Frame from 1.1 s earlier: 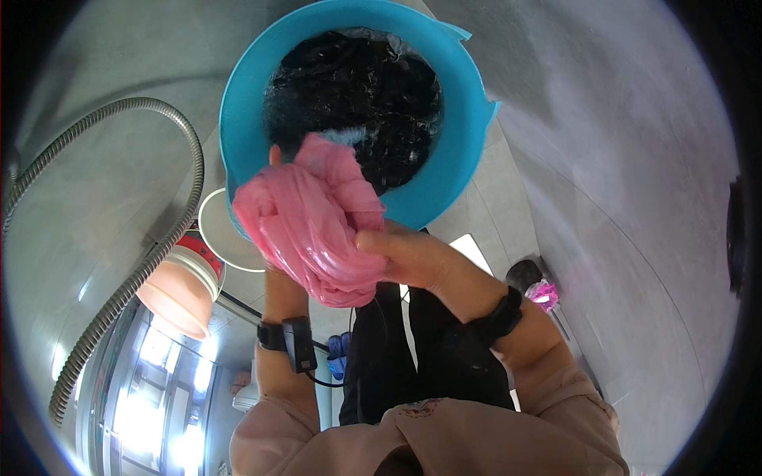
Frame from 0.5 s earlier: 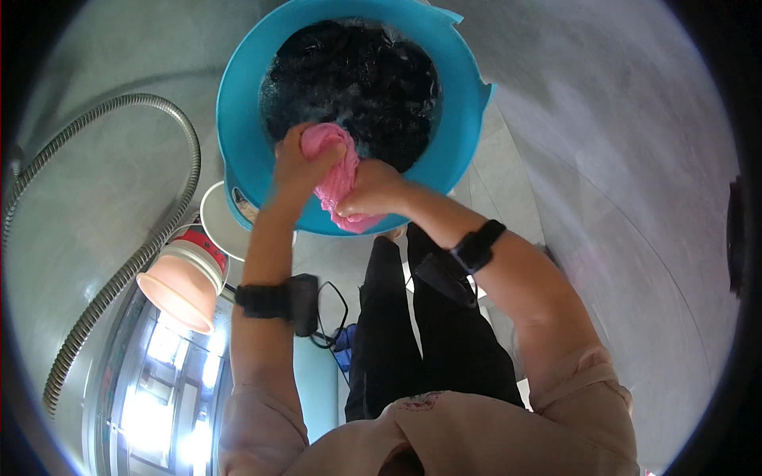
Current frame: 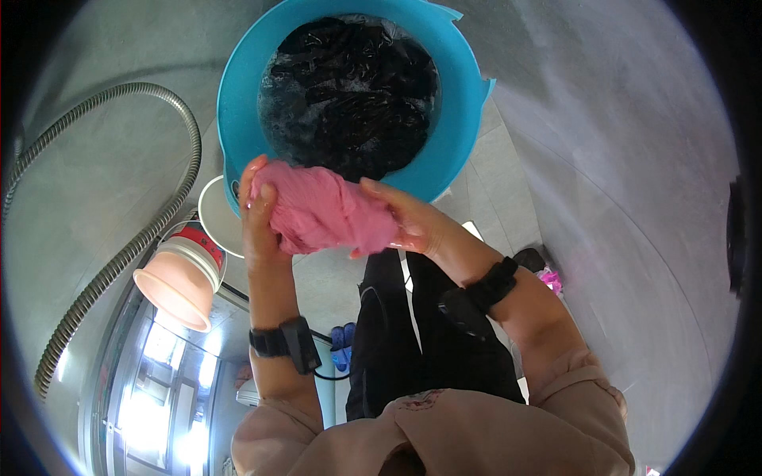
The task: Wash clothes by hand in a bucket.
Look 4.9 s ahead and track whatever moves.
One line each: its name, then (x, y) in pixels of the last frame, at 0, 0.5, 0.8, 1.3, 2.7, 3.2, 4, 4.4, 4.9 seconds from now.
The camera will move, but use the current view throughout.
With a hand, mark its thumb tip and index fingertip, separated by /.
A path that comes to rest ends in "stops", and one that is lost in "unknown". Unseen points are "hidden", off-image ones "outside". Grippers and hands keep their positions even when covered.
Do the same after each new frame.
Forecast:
pink cloth: (321, 211) (298, 246) (305, 235) (323, 207) (262, 211) stops
wet black garment: (351, 105) (351, 105) (351, 105) (351, 105) (356, 128) (364, 129) (323, 149) (308, 252) (329, 122)
left hand: (258, 188)/(264, 154) (250, 215)/(295, 193) (298, 211)/(318, 198) (312, 192)/(313, 184) (316, 193)/(305, 181) (355, 156)/(338, 134) (309, 297)/(294, 305) (258, 367)/(273, 383) (334, 169)/(311, 136)
right hand: (362, 184)/(337, 194) (305, 266)/(281, 231) (307, 310)/(281, 309) (335, 235)/(316, 241) (406, 124)/(419, 102) (371, 126)/(387, 118) (435, 160)/(438, 119) (350, 169)/(332, 142) (374, 128)/(376, 83)

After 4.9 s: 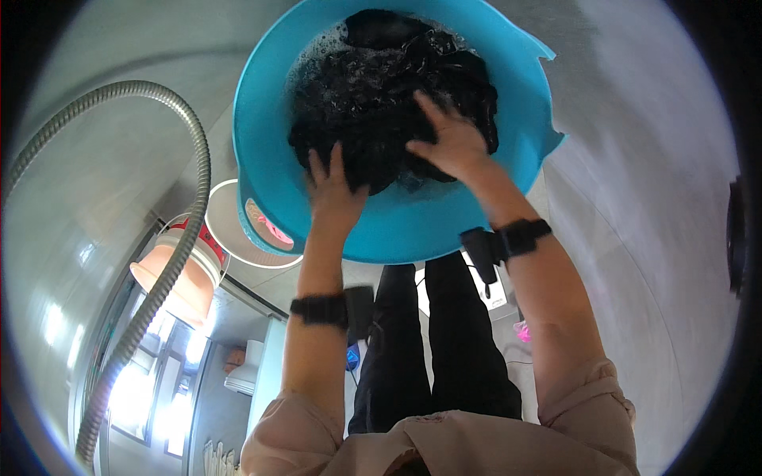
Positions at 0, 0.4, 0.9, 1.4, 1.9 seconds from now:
wet black garment: (367, 137) (379, 133) (380, 162) (382, 137) (368, 162)
left hand: (359, 184)/(338, 143) (362, 174)/(354, 153) (350, 171)/(350, 163) (363, 161)/(347, 142) (369, 173)/(359, 154)
right hand: (412, 144)/(421, 93) (414, 154)/(413, 143) (412, 149)/(392, 131) (406, 150)/(402, 133) (383, 171)/(382, 157)

